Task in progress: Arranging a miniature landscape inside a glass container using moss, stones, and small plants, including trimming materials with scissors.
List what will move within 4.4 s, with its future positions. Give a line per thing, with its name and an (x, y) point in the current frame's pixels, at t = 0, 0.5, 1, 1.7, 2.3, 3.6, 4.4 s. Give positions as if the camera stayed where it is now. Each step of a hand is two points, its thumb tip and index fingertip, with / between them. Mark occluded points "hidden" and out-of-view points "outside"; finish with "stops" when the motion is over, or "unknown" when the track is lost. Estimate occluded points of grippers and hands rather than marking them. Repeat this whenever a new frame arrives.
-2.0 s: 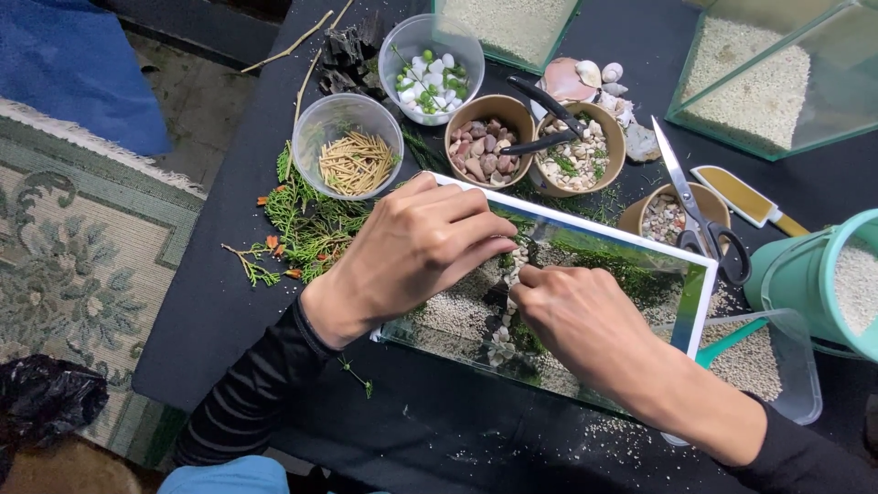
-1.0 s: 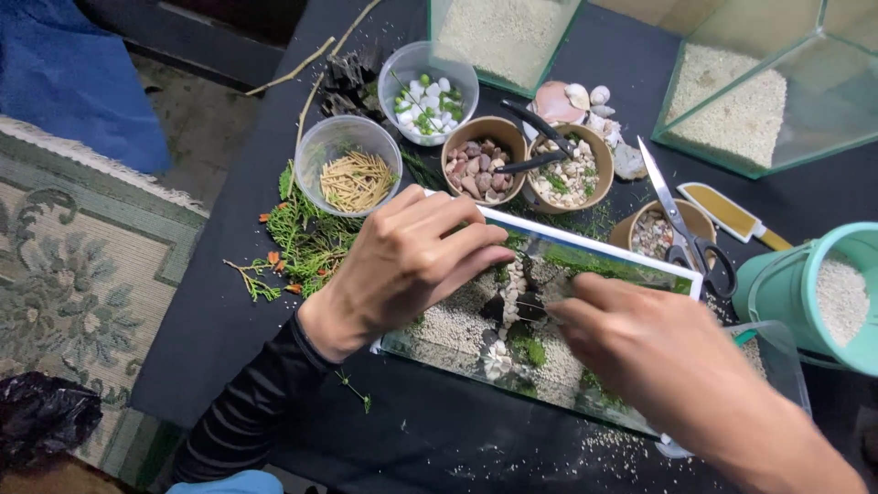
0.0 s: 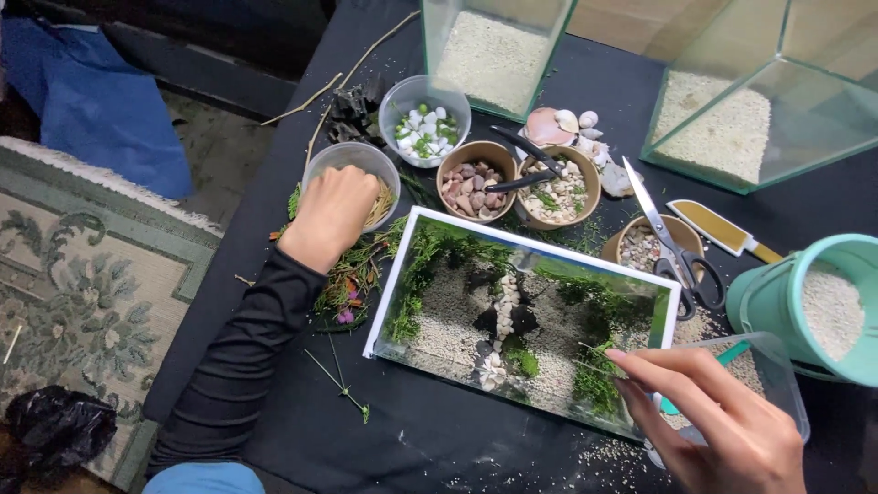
metal tweezers: (601, 364) (599, 366) (585, 338) (549, 297) (575, 304) (534, 318) hidden
left hand: (344, 196)/(356, 210) (339, 193)/(354, 190) (387, 219)/(413, 217) (520, 291)/(504, 316) (541, 314)/(539, 286) (524, 329)/(504, 298) (490, 273)/(490, 209)
right hand: (623, 384)/(609, 355) (617, 386)/(608, 359) (612, 351)/(593, 321) (532, 316)/(546, 300) (538, 333)/(548, 316) (566, 345)/(547, 323) (515, 321)/(532, 343)

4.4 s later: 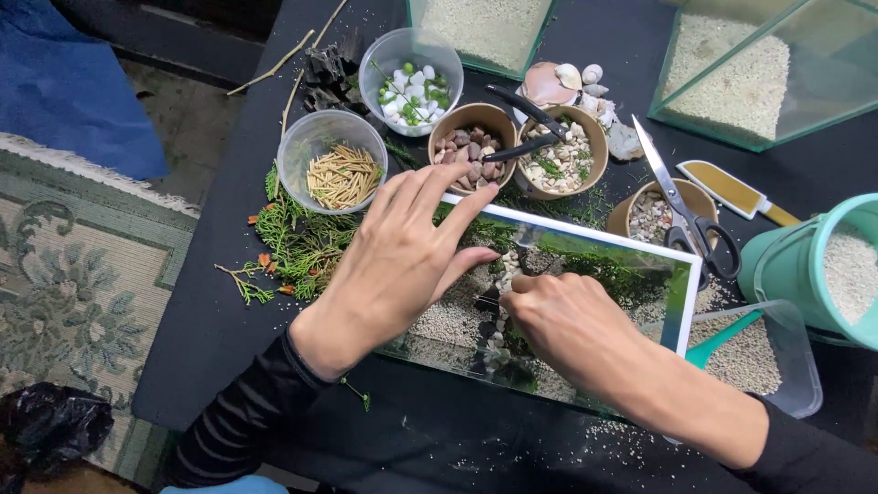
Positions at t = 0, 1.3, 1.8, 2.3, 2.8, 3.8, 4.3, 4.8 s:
left hand: (492, 254)/(490, 182) (493, 260)/(487, 187) (493, 259)/(489, 188) (492, 260)/(488, 187) (493, 260)/(487, 187) (495, 252)/(487, 163) (307, 174)/(315, 184) (307, 175)/(323, 191)
right hand: (519, 300)/(537, 322) (521, 319)/(528, 313) (515, 319)/(525, 316) (515, 315)/(524, 318) (519, 312)/(524, 319) (509, 328)/(521, 329) (580, 347)/(560, 311) (594, 356)/(575, 316)

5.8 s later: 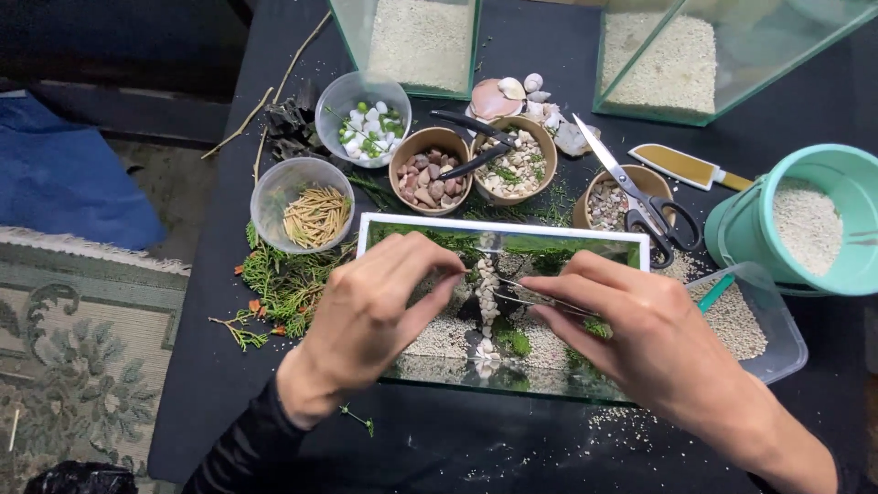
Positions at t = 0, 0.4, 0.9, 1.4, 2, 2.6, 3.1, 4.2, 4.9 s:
metal tweezers: (535, 295) (521, 293) (497, 299) hidden hidden hidden hidden hidden hidden
left hand: (459, 282)/(456, 269) (464, 290)/(465, 277) (462, 285)/(462, 254) (438, 255)/(433, 235) (444, 257)/(436, 239) (444, 258)/(436, 239) (442, 258)/(438, 237) (445, 261)/(440, 240) (411, 238)/(401, 210)
right hand: (537, 315)/(518, 279) (523, 306)/(510, 280) (519, 316)/(507, 300) (497, 326)/(502, 323) (506, 323)/(522, 332) (502, 324)/(520, 332) (501, 330)/(515, 331) (498, 322)/(514, 332) (490, 330)/(509, 332)

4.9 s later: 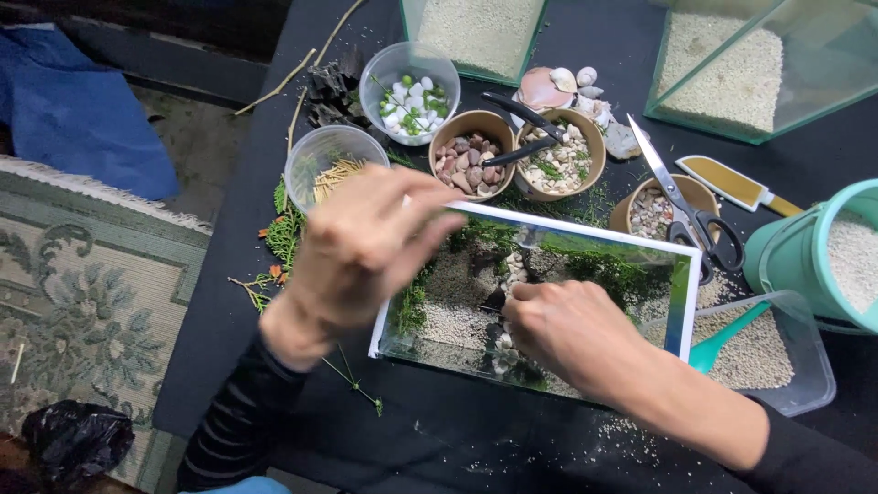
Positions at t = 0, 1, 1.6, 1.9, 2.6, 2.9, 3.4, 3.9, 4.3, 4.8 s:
metal tweezers: hidden (620, 359) (597, 274) (569, 211) (556, 261) (581, 244) (562, 272) (544, 298) (545, 294) (537, 293)
left hand: (461, 222)/(454, 191) (330, 173)/(342, 184) (366, 161)/(347, 139) (483, 225)/(490, 207) (530, 295)/(531, 240) (523, 285)/(488, 264) (508, 289)/(497, 278) (507, 295)/(498, 280) stops
right hand: (513, 326)/(532, 330) (610, 376)/(585, 337) (601, 291)/(576, 259) (533, 255)/(544, 219) (530, 297)/(512, 277) (537, 283)/(538, 276) (525, 319)/(528, 250) (586, 318)/(559, 287) (578, 315)/(563, 286) (573, 312)/(551, 286)

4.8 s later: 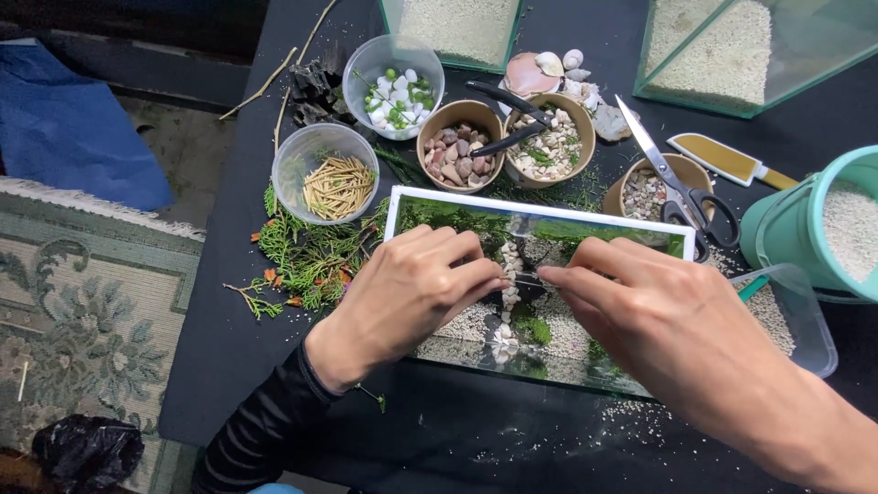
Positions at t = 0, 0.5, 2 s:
right hand: (568, 296)/(545, 271) (576, 302)/(548, 279) (544, 313)/(534, 312)

